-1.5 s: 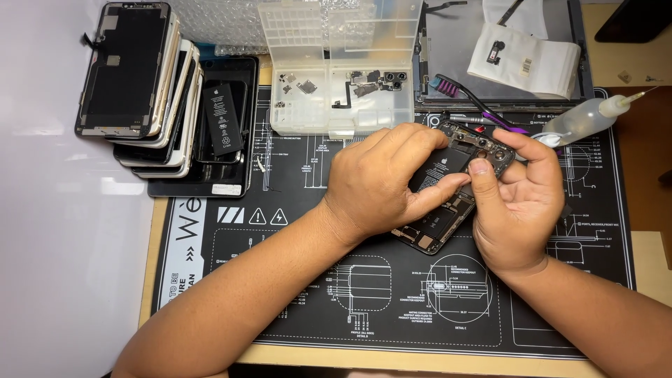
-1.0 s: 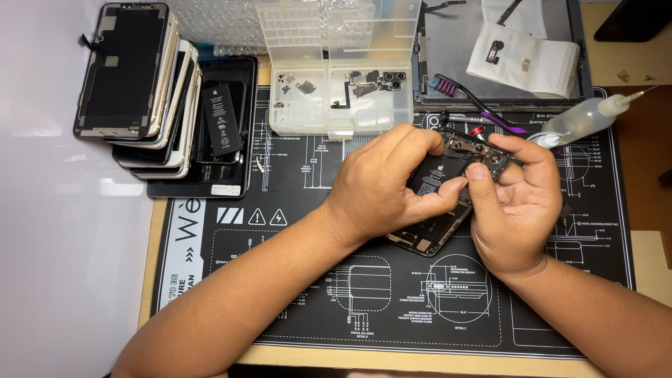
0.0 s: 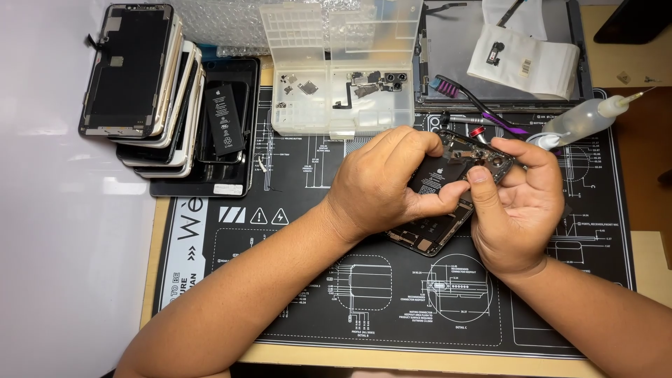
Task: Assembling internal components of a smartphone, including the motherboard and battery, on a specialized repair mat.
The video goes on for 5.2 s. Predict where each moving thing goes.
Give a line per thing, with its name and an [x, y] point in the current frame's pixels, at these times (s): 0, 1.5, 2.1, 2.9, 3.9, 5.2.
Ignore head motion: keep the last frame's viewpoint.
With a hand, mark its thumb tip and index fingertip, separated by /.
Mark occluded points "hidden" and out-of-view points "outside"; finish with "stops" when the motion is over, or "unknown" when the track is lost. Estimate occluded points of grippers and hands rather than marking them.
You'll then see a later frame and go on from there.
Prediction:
left hand: [464, 178]/[433, 153] [469, 185]/[437, 163] [469, 194]/[441, 166] [464, 172]/[458, 152] [462, 170]/[462, 146] [448, 166]/[435, 156]
right hand: [477, 171]/[501, 146] [486, 177]/[508, 155] [490, 177]/[511, 155] [499, 182]/[513, 157] [500, 165]/[511, 152] [484, 171]/[505, 151]

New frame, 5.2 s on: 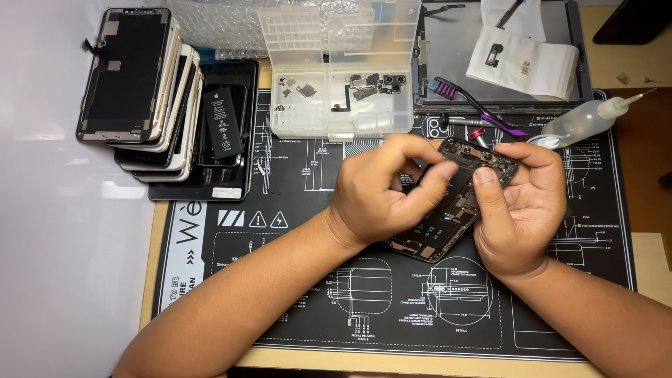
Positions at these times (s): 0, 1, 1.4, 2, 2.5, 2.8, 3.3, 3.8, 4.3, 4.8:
opened smartphone chassis with exposed battery and motherboard: [449, 200] [446, 203] [447, 204] [434, 189] [346, 250] [347, 265] [346, 265] [351, 271] [353, 275] [355, 278]
left hand: [447, 168]/[434, 158] [452, 154]/[439, 143] [447, 159]/[457, 140] [444, 235]/[445, 130] [333, 313]/[386, 222] [335, 328]/[391, 241] [336, 324]/[389, 243] [334, 327]/[399, 245] [334, 334]/[393, 252] [336, 335]/[400, 257]
right hand: [484, 173]/[505, 152] [478, 177]/[499, 155] [481, 176]/[495, 157] [478, 173]/[495, 159] [429, 242]/[453, 244] [443, 255]/[440, 259] [441, 264]/[437, 256] [452, 254]/[441, 267] [456, 256]/[441, 272] [456, 262]/[456, 274]

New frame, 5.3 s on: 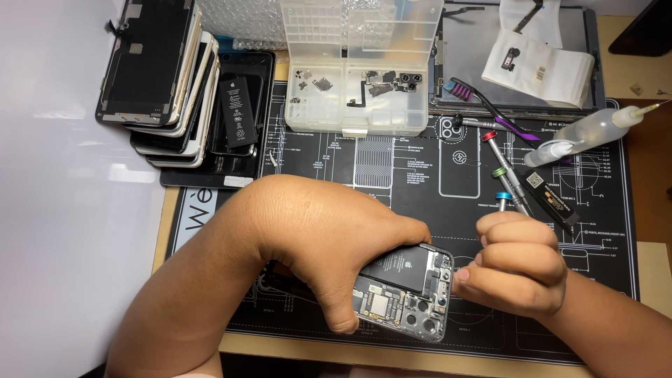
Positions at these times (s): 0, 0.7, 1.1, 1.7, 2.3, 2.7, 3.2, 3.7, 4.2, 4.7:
opened smartphone chassis with exposed battery and motherboard: [363, 278] [366, 283] [369, 280] [368, 284] [368, 282] [368, 281] [370, 277] [409, 209] [442, 185] [440, 193]
left hand: [343, 334]/[400, 263] [343, 335]/[402, 272] [347, 334]/[408, 266] [345, 338]/[408, 272] [346, 337]/[410, 266] [346, 336]/[406, 266] [351, 334]/[411, 258] [405, 268]/[441, 172] [476, 199]/[443, 139] [467, 140]/[471, 145]
right hand: [458, 276]/[466, 268] [456, 282]/[458, 268] [457, 278]/[463, 263] [455, 283]/[454, 268] [467, 270]/[459, 282] [461, 267]/[449, 283] [465, 260]/[453, 277] [481, 225]/[548, 215] [487, 169]/[485, 202] [484, 184]/[474, 201]

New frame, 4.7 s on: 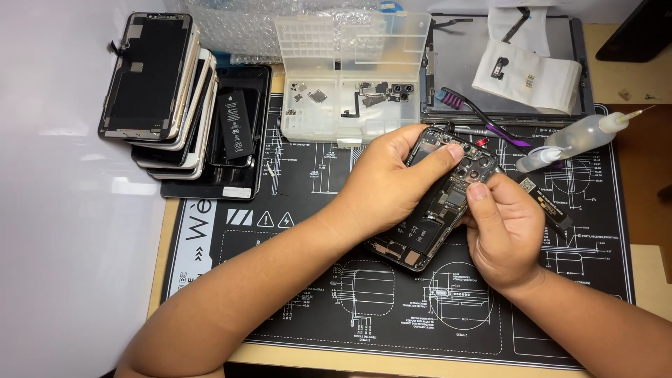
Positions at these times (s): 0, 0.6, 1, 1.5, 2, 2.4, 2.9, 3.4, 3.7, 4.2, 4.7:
opened smartphone chassis with exposed battery and motherboard: [434, 198] [437, 210] [398, 220] [389, 222] [388, 222] [384, 223] [384, 220] [383, 221] [384, 222] [383, 220] [435, 186]
left hand: [457, 147]/[462, 152] [471, 177]/[461, 187] [440, 212]/[418, 213] [432, 213]/[415, 214] [430, 218]/[417, 211] [428, 197]/[403, 209] [429, 188]/[412, 203] [430, 192]/[407, 207] [429, 193]/[404, 209] [426, 187]/[409, 203] [440, 134]/[445, 144]
right hand: [476, 189]/[468, 206] [508, 201]/[479, 191] [455, 195]/[449, 193] [441, 208]/[442, 200] [444, 204]/[442, 201] [441, 200]/[440, 196] [442, 193]/[438, 185] [440, 198]/[438, 188] [440, 201]/[439, 190] [442, 190]/[434, 180] [457, 185]/[464, 154]

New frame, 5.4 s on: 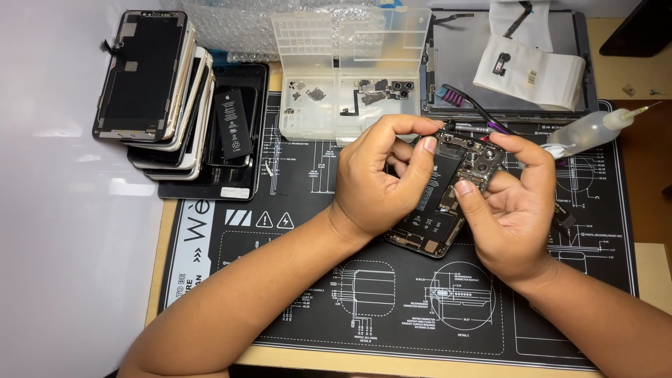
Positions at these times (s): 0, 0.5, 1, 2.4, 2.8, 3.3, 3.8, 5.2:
left hand: [427, 141]/[432, 132] [434, 145]/[439, 140] [435, 145]/[440, 138] [436, 142]/[449, 136] stops
right hand: [463, 187]/[497, 143] [466, 186]/[498, 145] [465, 182]/[499, 144] [470, 181]/[491, 131] [471, 180]/[492, 130] [471, 183]/[491, 134] [469, 180]/[488, 135] [465, 174]/[454, 148]

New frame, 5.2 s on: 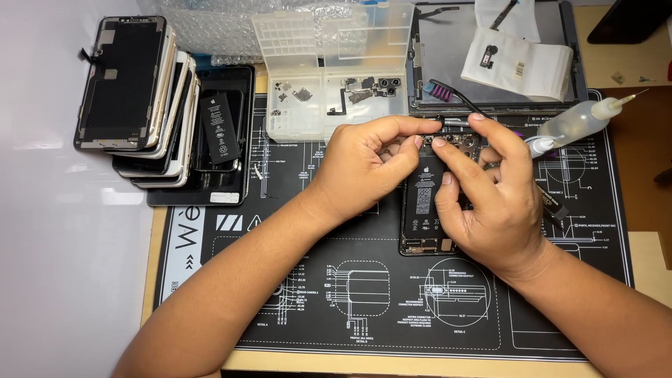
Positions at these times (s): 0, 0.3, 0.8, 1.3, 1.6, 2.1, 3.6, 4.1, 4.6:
opened smartphone chassis with exposed battery and motherboard: [438, 194] [438, 195] [438, 195] [438, 197] [443, 202] [443, 204] [448, 208] [446, 205] [444, 204]
left hand: [416, 145]/[437, 131] [419, 146]/[436, 130] [419, 147]/[439, 130] [436, 156]/[439, 135] [445, 158]/[443, 142] [448, 157]/[442, 148] [454, 171]/[459, 150] [461, 176]/[459, 141] [459, 172]/[456, 149]
right hand: [454, 169]/[442, 144] [451, 171]/[444, 141] [454, 173]/[447, 141] [479, 163]/[505, 142] [485, 170]/[514, 148] [489, 167]/[509, 154] [505, 173]/[518, 168] [499, 171]/[517, 165] [495, 170]/[515, 167]

